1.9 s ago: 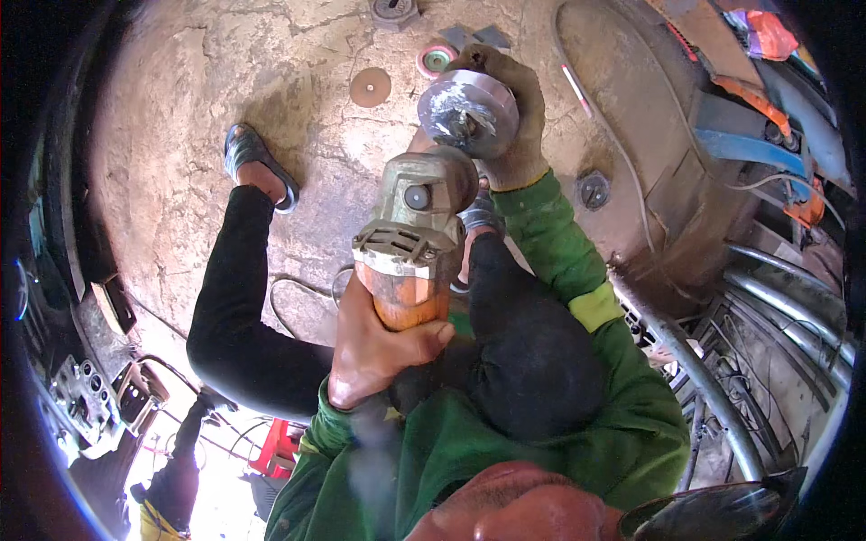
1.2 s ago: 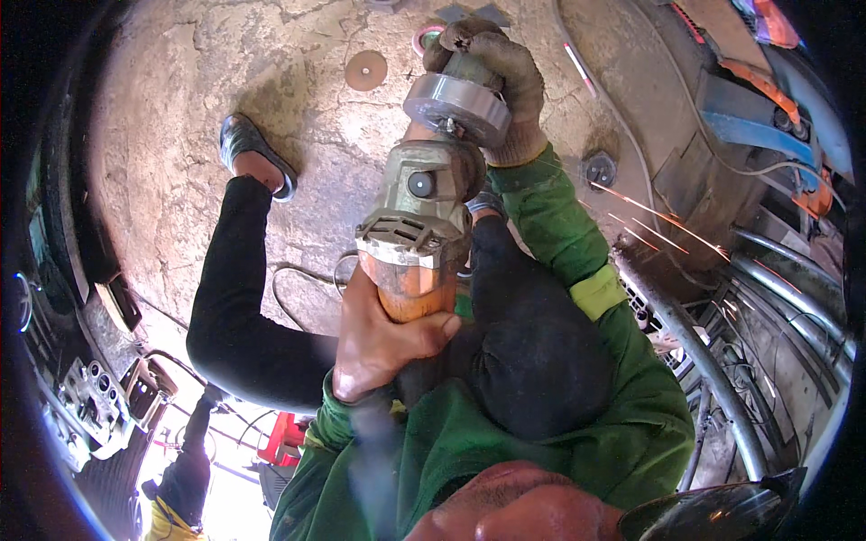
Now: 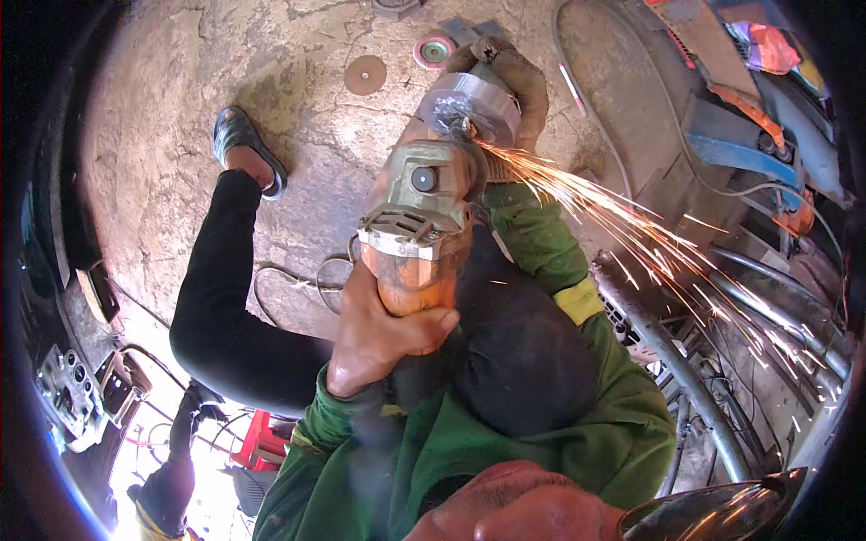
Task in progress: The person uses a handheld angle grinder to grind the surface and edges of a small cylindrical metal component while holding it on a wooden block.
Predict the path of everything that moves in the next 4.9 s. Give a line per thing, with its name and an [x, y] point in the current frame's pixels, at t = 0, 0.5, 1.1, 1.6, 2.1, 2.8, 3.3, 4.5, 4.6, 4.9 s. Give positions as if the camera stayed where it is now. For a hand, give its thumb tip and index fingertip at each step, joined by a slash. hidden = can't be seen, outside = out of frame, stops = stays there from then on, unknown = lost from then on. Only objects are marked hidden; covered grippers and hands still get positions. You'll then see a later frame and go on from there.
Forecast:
orange and grey angle grinder: [417, 230] [404, 235] [409, 225] [407, 224] [407, 225] [352, 231] [359, 248] [409, 230] [414, 233] [400, 229]
round metal component with tube stem: [470, 105] [492, 73] [467, 101] [455, 100] [459, 109] [507, 84] [510, 88] [449, 118] stops
left hand: [451, 317]/[424, 255] [441, 319]/[412, 261] [446, 305]/[409, 251] [441, 305]/[404, 249] [444, 309]/[411, 249] [392, 291]/[362, 246] [390, 313]/[363, 268] [442, 311]/[403, 252] [445, 312]/[406, 252] [438, 303]/[397, 245]
right hand: [521, 71]/[489, 43] [525, 66]/[487, 42] [450, 108]/[478, 53] [467, 93]/[463, 51] [481, 84]/[463, 54] [472, 94]/[466, 69] [545, 76]/[507, 46] [436, 143]/[456, 79] [435, 143]/[455, 78] [460, 111]/[459, 67]

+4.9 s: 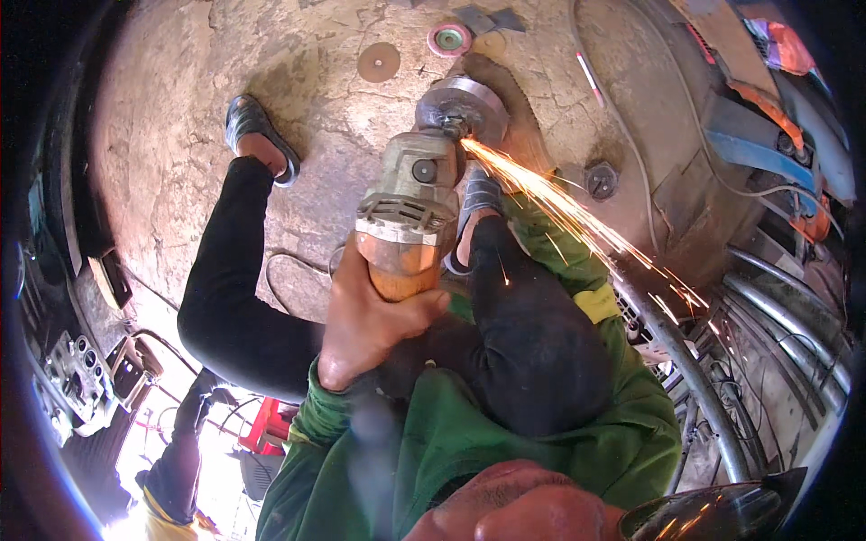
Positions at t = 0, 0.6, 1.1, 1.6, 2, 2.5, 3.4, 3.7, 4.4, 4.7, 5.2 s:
orange and grey angle grinder: [409, 218] [416, 218] [408, 216] [366, 228] [367, 236] [396, 232] [423, 216] [446, 221] [405, 218] [412, 217] [417, 214]
round metal component with tube stem: [461, 107] [471, 106] [468, 104] [492, 93] [514, 78] [510, 78] [477, 101] [485, 98] [489, 106] [476, 105] [471, 99]
left hand: [446, 295]/[406, 235] [450, 297]/[411, 230] [442, 292]/[404, 232] [404, 290]/[371, 243] [401, 297]/[369, 250] [428, 307]/[392, 250] [458, 297]/[426, 236] [471, 303]/[440, 237] [445, 299]/[410, 241] [449, 301]/[412, 236] [453, 299]/[414, 229]
right hand: [472, 98]/[471, 53] [449, 125]/[475, 65] [475, 100]/[479, 58] [516, 71]/[479, 64] [509, 71]/[462, 75] [526, 75]/[488, 63] [527, 77]/[482, 64] [533, 79]/[488, 63] [537, 75]/[490, 59] [525, 73]/[477, 59] [502, 89]/[495, 57]

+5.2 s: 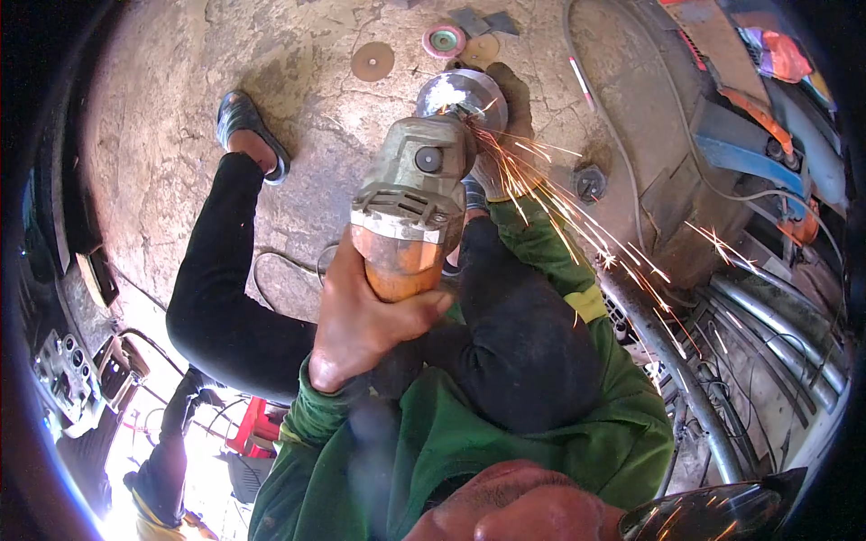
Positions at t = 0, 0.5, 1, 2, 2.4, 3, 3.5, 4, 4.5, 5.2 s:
orange and grey angle grinder: [409, 212] [397, 216] [401, 214] [402, 216] [403, 210] [393, 221] [388, 207] [386, 213] [347, 233] [345, 231]
round metal component with tube stem: [463, 100] [458, 103] hidden hidden hidden [466, 104] [466, 111] [460, 108] [481, 101] [466, 82]
left hand: [444, 297]/[405, 227] [435, 295]/[395, 228] [439, 295]/[401, 227] [435, 297]/[399, 230] [436, 293]/[397, 227] [429, 303]/[391, 237] [431, 293]/[391, 219] [427, 298]/[385, 229] [387, 300]/[353, 243] [376, 287]/[347, 242]

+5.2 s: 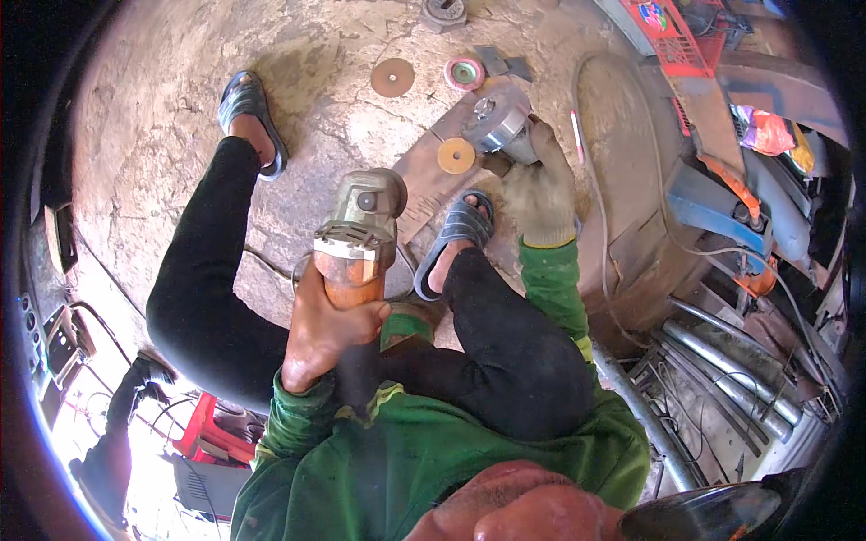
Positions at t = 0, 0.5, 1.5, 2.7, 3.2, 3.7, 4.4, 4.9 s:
orange and grey angle grinder: [356, 243] [349, 230] [370, 224] [377, 228] [428, 213] [418, 211] stops
round metal component with tube stem: [498, 123] [493, 131] [487, 140] [524, 130] [479, 143] [462, 149] stops
left hand: [383, 305]/[353, 255] [378, 286]/[352, 244] [395, 272]/[367, 236] [399, 272]/[374, 245] [447, 271]/[409, 225] [445, 266]/[405, 226] [449, 269]/[415, 223] [449, 266]/[413, 222]
right hand: [546, 125]/[513, 106] [516, 130]/[506, 123] [491, 153]/[505, 127] [492, 143]/[513, 124] [456, 159]/[480, 121] [441, 165]/[458, 121] [448, 163]/[455, 128] [453, 160]/[464, 123]

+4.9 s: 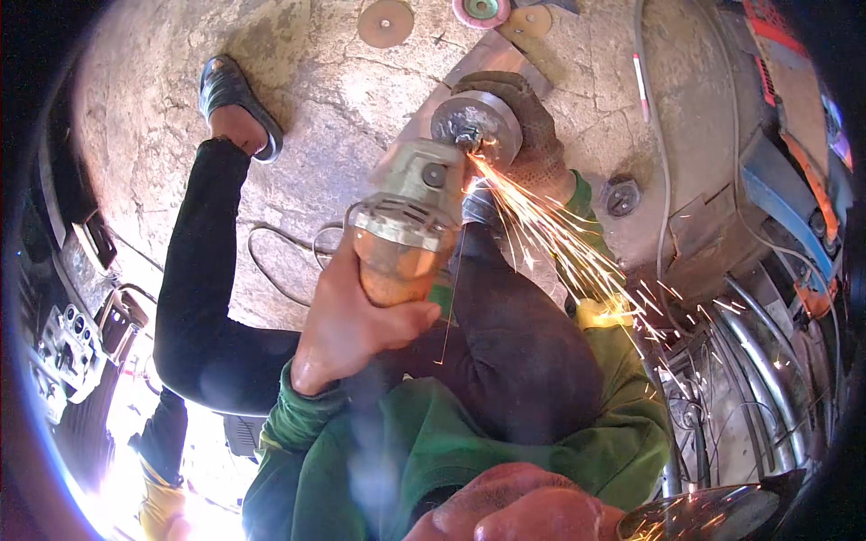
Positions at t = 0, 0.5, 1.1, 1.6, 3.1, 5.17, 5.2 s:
orange and grey angle grinder: [409, 223] [409, 211] [370, 232] [394, 255] [391, 167] [430, 90] [431, 90]
round metal component with tube stem: [478, 128] [487, 129] [511, 117] [523, 105] [510, 86] [523, 85] [523, 85]
left hand: [438, 308]/[404, 236] [439, 302]/[406, 231] [400, 318]/[365, 246] [413, 335]/[375, 269] [420, 233]/[389, 191] [441, 131]/[406, 99] [441, 132]/[406, 99]
right hand: [459, 143]/[472, 89] [461, 141]/[482, 90] [470, 157]/[499, 91] [484, 150]/[488, 98] [511, 97]/[523, 65] [516, 109]/[541, 78] [517, 101]/[542, 69]

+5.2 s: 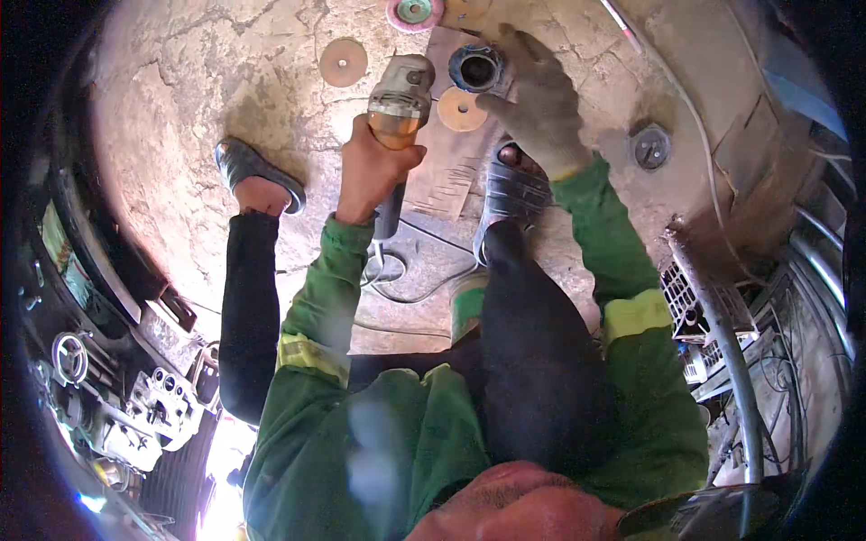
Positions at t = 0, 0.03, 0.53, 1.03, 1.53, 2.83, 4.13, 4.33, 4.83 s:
orange and grey angle grinder: [398, 111] [399, 110] [408, 104] [418, 104] [419, 100] [424, 113] [412, 123] [419, 120] [416, 105]
left hand: [422, 144]/[383, 127] [423, 145]/[384, 127] [428, 142]/[389, 122] [433, 145]/[392, 121] [435, 141]/[394, 117] [436, 152]/[397, 126] [436, 159]/[401, 141] [443, 157]/[407, 138] [441, 143]/[404, 125]
right hand: [478, 95]/[489, 54] [476, 87]/[486, 45] [468, 83]/[471, 42] [470, 78]/[472, 47] [471, 84]/[470, 42] [468, 80]/[471, 44] [471, 92]/[476, 51] [472, 92]/[473, 51] [471, 85]/[467, 49]

